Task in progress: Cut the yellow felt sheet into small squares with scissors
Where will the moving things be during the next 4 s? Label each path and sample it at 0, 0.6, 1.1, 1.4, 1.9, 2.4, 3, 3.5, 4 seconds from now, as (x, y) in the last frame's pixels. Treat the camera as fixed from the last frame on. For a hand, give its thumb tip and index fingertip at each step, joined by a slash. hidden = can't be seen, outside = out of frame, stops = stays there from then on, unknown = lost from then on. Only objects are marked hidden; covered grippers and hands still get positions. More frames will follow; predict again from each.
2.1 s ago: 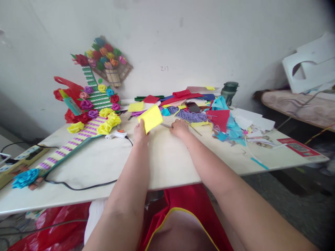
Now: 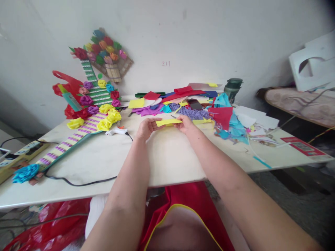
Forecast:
yellow felt square: (167, 123) (166, 123) (159, 121) (159, 121) (159, 123) (159, 123) (159, 122) (151, 113) (151, 118)
left hand: (154, 119)/(160, 116) (157, 120)/(156, 115) (152, 120)/(151, 112) (166, 126)/(165, 121) (168, 131)/(164, 122) (166, 128)/(166, 123) (163, 129)/(165, 123) (154, 123)/(158, 117) (158, 121)/(158, 118)
right hand: (177, 119)/(176, 117) (175, 120)/(176, 119) (168, 122)/(170, 125) (167, 124)/(168, 126) (168, 125)/(168, 128) (167, 123)/(167, 124) (168, 122)/(165, 116) (160, 115)/(156, 113) (160, 119)/(156, 118)

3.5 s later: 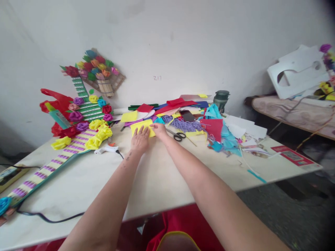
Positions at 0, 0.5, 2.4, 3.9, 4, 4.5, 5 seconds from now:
yellow felt square: (143, 129) (144, 134) (150, 136) (150, 136) (150, 136) (150, 136) hidden
long yellow felt strip: (167, 119) (167, 119) hidden (155, 107) (154, 107) (154, 133) (159, 137)
right hand: (153, 129)/(149, 127) (153, 133)/(150, 132) (185, 119)/(194, 113) (175, 109)/(177, 113) (173, 109)/(173, 115) (174, 128)/(173, 126) (178, 125)/(175, 126)

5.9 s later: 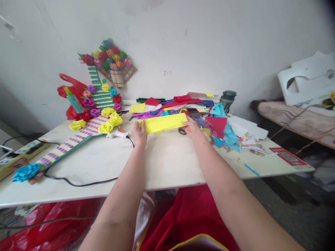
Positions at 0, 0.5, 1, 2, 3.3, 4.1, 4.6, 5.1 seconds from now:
long yellow felt strip: (164, 123) (168, 123) (169, 123) (171, 121) (168, 123) (168, 123) stops
right hand: (183, 122)/(183, 114) (177, 122)/(179, 117) (175, 124)/(174, 121) (172, 128)/(172, 123) (176, 125)/(179, 121) (173, 124)/(176, 121) (172, 128)/(174, 124) (171, 122)/(169, 122)

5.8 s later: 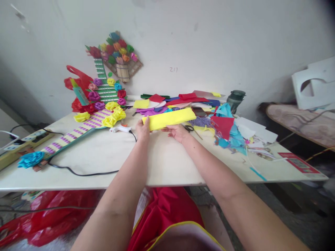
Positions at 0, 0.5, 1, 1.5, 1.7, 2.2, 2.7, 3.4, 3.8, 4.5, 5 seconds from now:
yellow felt square: hidden hidden (155, 124) (155, 124) (155, 124) (155, 124) (155, 124) (155, 124) (155, 124) (164, 127) (164, 131)
long yellow felt strip: (170, 119) (173, 121) (186, 116) (186, 117) (186, 117) (188, 117) (188, 116) (187, 117) (184, 118) (180, 117) (179, 117)
left hand: (149, 117)/(149, 120) (154, 117)/(154, 118) (143, 118)/(145, 122) (142, 125)/(141, 125) (143, 127)/(142, 127) (149, 125)/(142, 125) (148, 127)/(145, 126) (148, 121)/(144, 122) (151, 120)/(146, 122) (155, 122)/(151, 122) (152, 117)/(156, 118)
right hand: (166, 126)/(165, 124) (168, 122)/(166, 121) (176, 118)/(177, 119) (176, 119)/(178, 119) (176, 119)/(178, 119) (179, 118)/(180, 118) (179, 118)/(180, 118) (178, 117)/(179, 118) (175, 118)/(176, 117) (173, 119)/(174, 115) (171, 121)/(173, 116)

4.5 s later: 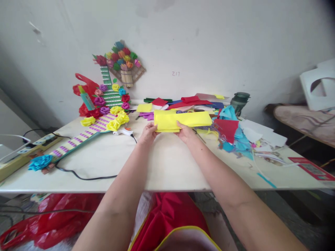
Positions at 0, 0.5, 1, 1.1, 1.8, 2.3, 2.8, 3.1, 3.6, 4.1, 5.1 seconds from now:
yellow felt square: (166, 130) (166, 135) (166, 137) (166, 137) (157, 121) (162, 126) (163, 126) (162, 126) (163, 126) (162, 126) (166, 125)
long yellow felt strip: (183, 120) (181, 120) (180, 120) (180, 120) (193, 116) (187, 116) (186, 117) (184, 119) (184, 119) (184, 122) (186, 124)
left hand: (158, 126)/(154, 126) (154, 120)/(159, 122) (151, 119)/(158, 121) (152, 120)/(158, 122) (145, 119)/(151, 118) (151, 120)/(155, 121) (152, 121)/(155, 121) (151, 120)/(154, 122) (151, 120)/(153, 121) (145, 119)/(154, 119) (156, 122)/(162, 120)

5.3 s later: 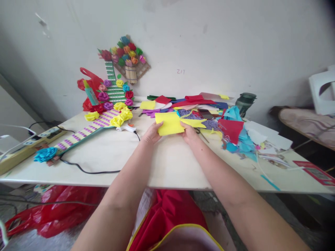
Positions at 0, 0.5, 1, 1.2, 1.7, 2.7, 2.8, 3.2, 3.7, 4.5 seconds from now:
long yellow felt strip: (189, 123) (189, 123) (189, 122) (188, 121) (186, 120) (184, 120) stops
left hand: (164, 123)/(166, 118) (161, 122)/(165, 118) (160, 122)/(165, 119) (159, 122)/(163, 119) (159, 122)/(163, 119) (156, 121)/(160, 118) stops
right hand: (180, 122)/(179, 120) (179, 122)/(179, 120) (179, 121)/(178, 121) (177, 122)/(175, 123) (176, 123)/(174, 126) (175, 123)/(174, 126) (175, 123)/(174, 126) (174, 124)/(175, 127) stops

